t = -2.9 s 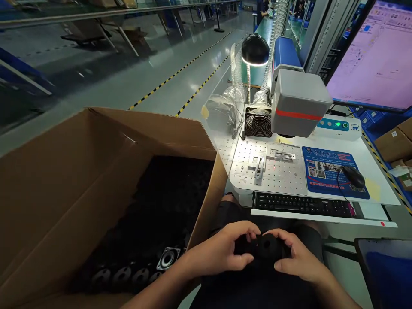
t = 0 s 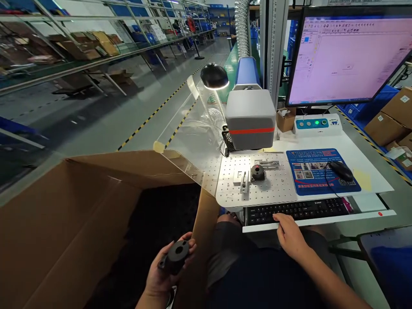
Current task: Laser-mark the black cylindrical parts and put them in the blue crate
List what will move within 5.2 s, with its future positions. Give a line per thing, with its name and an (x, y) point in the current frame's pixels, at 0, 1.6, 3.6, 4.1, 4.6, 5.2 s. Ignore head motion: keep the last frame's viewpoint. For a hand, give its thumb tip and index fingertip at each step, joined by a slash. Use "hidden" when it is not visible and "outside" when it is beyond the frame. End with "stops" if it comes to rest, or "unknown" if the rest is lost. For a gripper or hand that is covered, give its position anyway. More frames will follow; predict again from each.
black cylindrical part: (257, 173) (257, 173) outside outside hidden hidden
black cylindrical part: (175, 257) (174, 258) hidden hidden (316, 246) (260, 245)
right hand: (281, 225)/(271, 216) (277, 215)/(272, 206) outside outside outside (271, 261)/(271, 229)

